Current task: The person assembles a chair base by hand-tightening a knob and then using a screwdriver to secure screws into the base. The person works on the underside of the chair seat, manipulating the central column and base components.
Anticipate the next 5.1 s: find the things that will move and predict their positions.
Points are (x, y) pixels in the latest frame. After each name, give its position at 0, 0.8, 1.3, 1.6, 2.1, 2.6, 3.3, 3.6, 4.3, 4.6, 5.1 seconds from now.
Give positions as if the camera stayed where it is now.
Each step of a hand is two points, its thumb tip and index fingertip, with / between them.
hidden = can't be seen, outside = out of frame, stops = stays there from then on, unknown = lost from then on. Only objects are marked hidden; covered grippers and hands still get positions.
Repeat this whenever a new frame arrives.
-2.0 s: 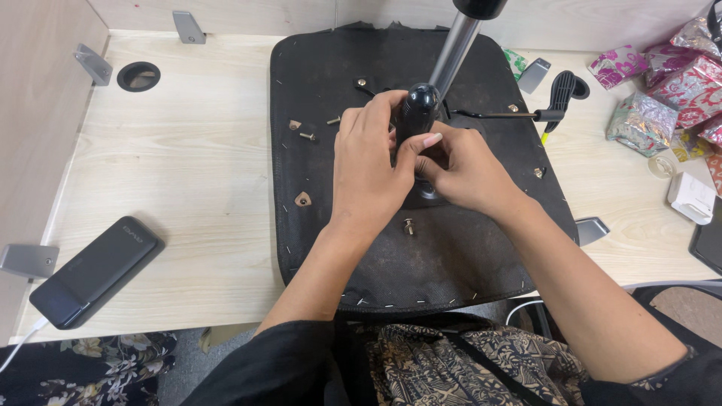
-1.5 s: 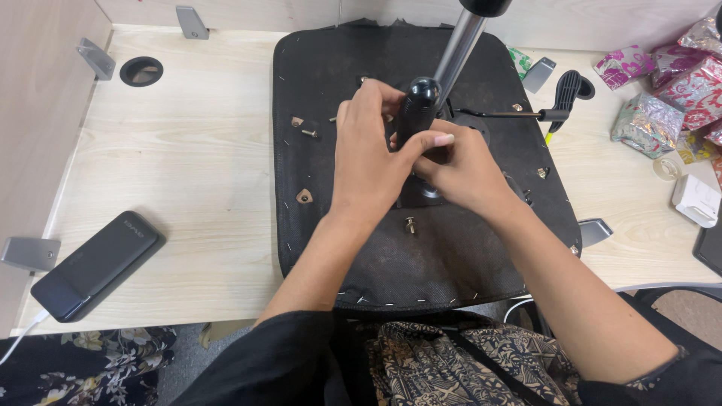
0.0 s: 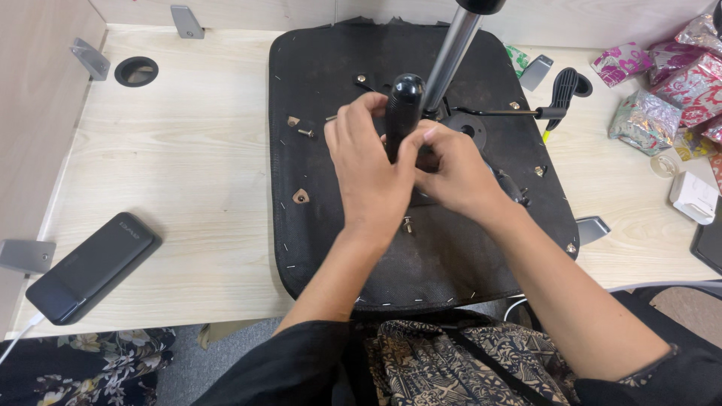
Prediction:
black-handled screwdriver: (402, 117) (409, 114) (421, 118) (417, 117) (419, 112) (424, 114) (415, 106) (414, 111) (424, 120) (428, 135) (428, 131)
left hand: (425, 130)/(385, 99) (440, 136)/(400, 105) (447, 141)/(411, 107) (427, 139)/(425, 92) (432, 127)/(412, 97) (447, 136)/(422, 90) (435, 121)/(419, 97) (440, 126)/(413, 104) (441, 137)/(424, 110) (451, 144)/(427, 120) (458, 141)/(420, 121)
right hand: (400, 168)/(400, 154) (399, 167)/(397, 153) (402, 167)/(396, 149) (397, 169)/(407, 165) (409, 169)/(411, 165) (407, 165)/(412, 161) (392, 163)/(413, 160) (398, 166)/(410, 162) (397, 172)/(413, 167) (413, 176)/(417, 170) (417, 179)/(424, 181)

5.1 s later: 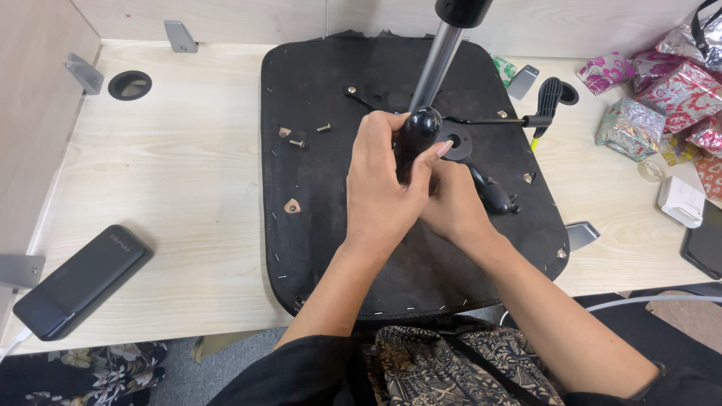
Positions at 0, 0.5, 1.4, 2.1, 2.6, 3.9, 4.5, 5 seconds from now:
black-handled screwdriver: (415, 139) (432, 148) hidden (430, 133) (405, 152) hidden hidden (415, 100)
left hand: (443, 149)/(406, 130) (455, 154)/(417, 134) (424, 74)/(415, 139) (457, 90)/(451, 134) (467, 111)/(426, 151) (415, 65)/(421, 122) (416, 60)/(429, 107) (452, 74)/(441, 116)
right hand: (407, 186)/(415, 188) (398, 193)/(413, 192) (378, 177)/(382, 166) (367, 186)/(373, 176) (367, 194)/(375, 189) (364, 170)/(364, 159) (400, 182)/(398, 169) (398, 171)/(400, 168)

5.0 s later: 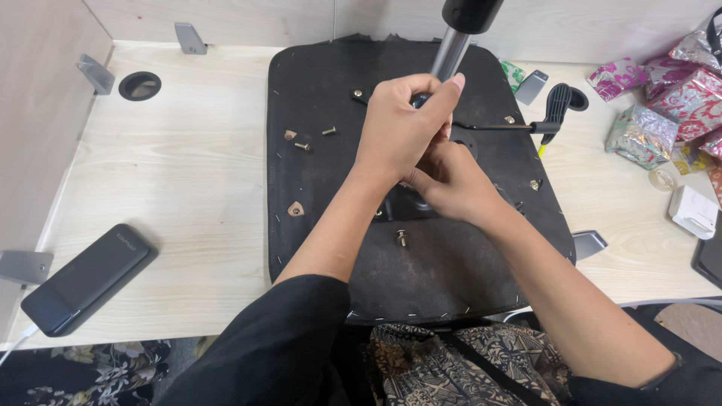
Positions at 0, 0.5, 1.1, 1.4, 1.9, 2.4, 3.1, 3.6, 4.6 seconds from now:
black-handled screwdriver: (421, 105) (425, 118) (430, 127) (430, 122) (408, 119) (415, 134) (444, 139) (425, 121) (427, 130)
left hand: (458, 79)/(446, 121) (442, 122)/(441, 97) (454, 139)/(434, 103) (449, 137)/(436, 107) (438, 132)/(411, 110) (452, 139)/(427, 120) (475, 159)/(454, 126) (435, 130)/(441, 103) (457, 143)/(430, 110)
right hand: (403, 175)/(405, 171) (412, 168)/(411, 167) (414, 172)/(421, 168) (411, 172)/(422, 164) (391, 162)/(408, 142) (408, 173)/(418, 169) (426, 180)/(421, 166) (404, 168)/(413, 151) (419, 178)/(409, 162)

